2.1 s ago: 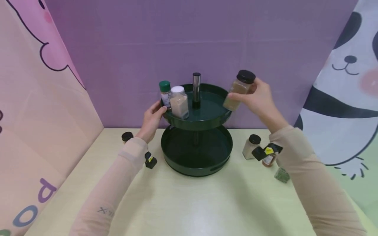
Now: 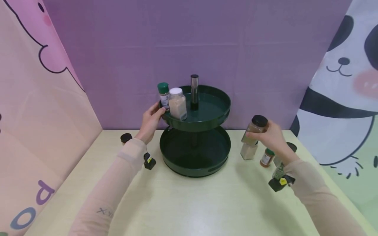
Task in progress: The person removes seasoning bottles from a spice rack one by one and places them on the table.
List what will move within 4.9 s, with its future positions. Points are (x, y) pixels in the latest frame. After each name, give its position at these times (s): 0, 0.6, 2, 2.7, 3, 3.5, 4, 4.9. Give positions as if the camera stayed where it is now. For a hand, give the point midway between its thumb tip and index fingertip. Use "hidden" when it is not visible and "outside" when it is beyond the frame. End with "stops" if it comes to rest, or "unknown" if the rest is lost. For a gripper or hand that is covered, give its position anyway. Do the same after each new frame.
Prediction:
black-lidded jar of brown spice: (255, 130) (257, 139) (256, 154) (257, 158) (257, 160) stops
right hand: (252, 128) (254, 135) (255, 154) (256, 158) (256, 159) (257, 160) (257, 159) (260, 148)

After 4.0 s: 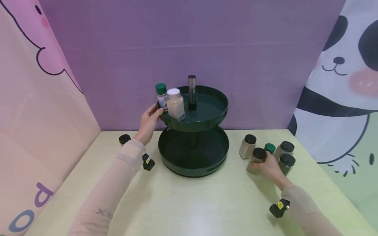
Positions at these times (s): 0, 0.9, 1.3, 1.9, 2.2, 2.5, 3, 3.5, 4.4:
right hand: (255, 159) (258, 147) (254, 133) (243, 111) (236, 101) (230, 99) (225, 100) (226, 101) unknown

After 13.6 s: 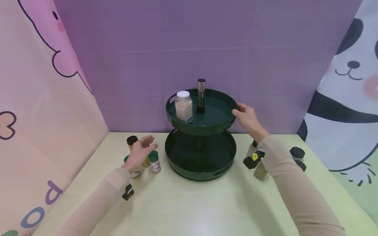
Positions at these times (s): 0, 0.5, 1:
left hand: (156, 140) (157, 117) (171, 101)

